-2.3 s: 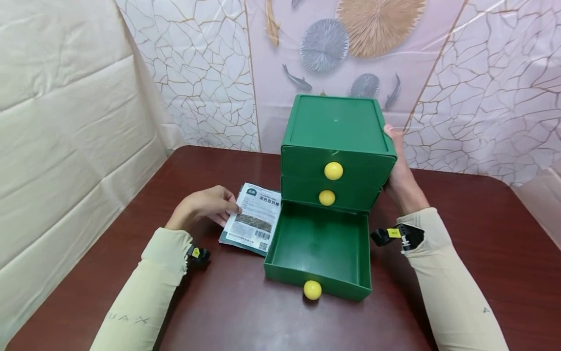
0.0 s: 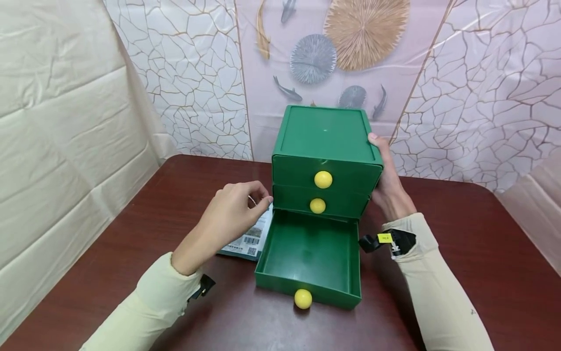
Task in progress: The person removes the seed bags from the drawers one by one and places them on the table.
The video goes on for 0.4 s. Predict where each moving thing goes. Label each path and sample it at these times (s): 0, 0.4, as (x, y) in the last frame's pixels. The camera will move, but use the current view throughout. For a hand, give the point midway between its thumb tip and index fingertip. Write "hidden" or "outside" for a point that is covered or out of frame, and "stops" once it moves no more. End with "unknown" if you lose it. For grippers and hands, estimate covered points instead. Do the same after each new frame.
left hand: (276, 201) (303, 231)

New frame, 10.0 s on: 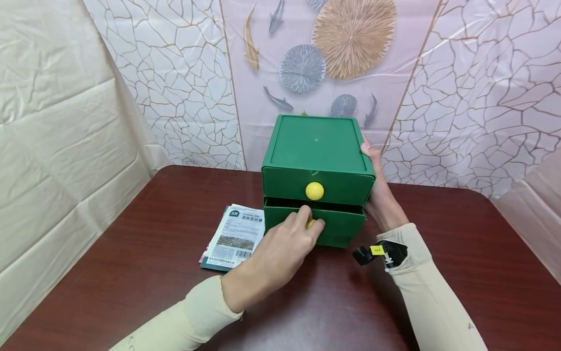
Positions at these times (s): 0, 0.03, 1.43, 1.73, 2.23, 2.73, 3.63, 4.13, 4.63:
green drawer with yellow knob: (316, 220) (315, 220) (315, 240) (314, 246) (314, 254) stops
left hand: (317, 229) (317, 229) (312, 265) (310, 279) (318, 292) (325, 308) (330, 300) (328, 295) (335, 303)

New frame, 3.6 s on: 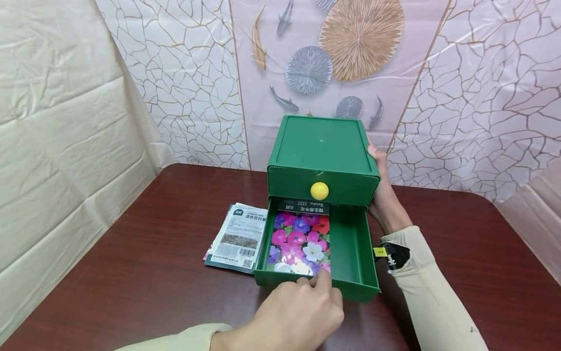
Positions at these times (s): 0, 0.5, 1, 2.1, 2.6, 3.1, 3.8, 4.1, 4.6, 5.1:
seed packet with colorful petunia picture: (301, 239) (301, 239) (301, 239) (301, 239) (301, 239) (311, 243) (316, 242) stops
left hand: (334, 299) (333, 294) (340, 302) (303, 232) (301, 241) (299, 249) (307, 239) (306, 239) (305, 228) (307, 229)

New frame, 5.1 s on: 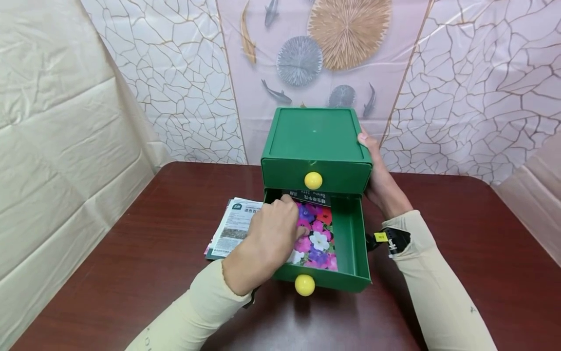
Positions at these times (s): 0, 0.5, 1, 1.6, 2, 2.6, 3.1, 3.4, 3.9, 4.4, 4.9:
seed packet with colorful petunia picture: (309, 233) (305, 230) (299, 226) (288, 226) (279, 226) (283, 227) (283, 225) (284, 233) (273, 244) (255, 251) (228, 241)
left hand: (302, 220) (291, 217) (288, 212) (276, 210) (265, 207) (266, 210) (264, 210) (264, 216) (256, 228) (243, 229) (219, 223)

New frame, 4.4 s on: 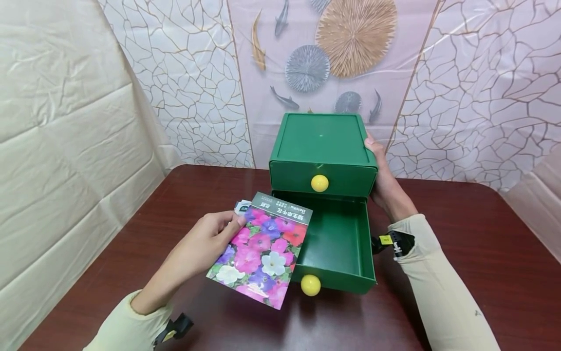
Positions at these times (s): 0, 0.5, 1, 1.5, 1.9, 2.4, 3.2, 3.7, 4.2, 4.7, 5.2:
seed packet with colorful petunia picture: (262, 250) (234, 240) (221, 230) (223, 219) (235, 220) (240, 229) stops
left hand: (251, 228) (228, 222) (214, 217) (216, 209) (229, 208) (234, 217) (232, 223) (229, 218) (243, 208) (249, 210) (261, 230)

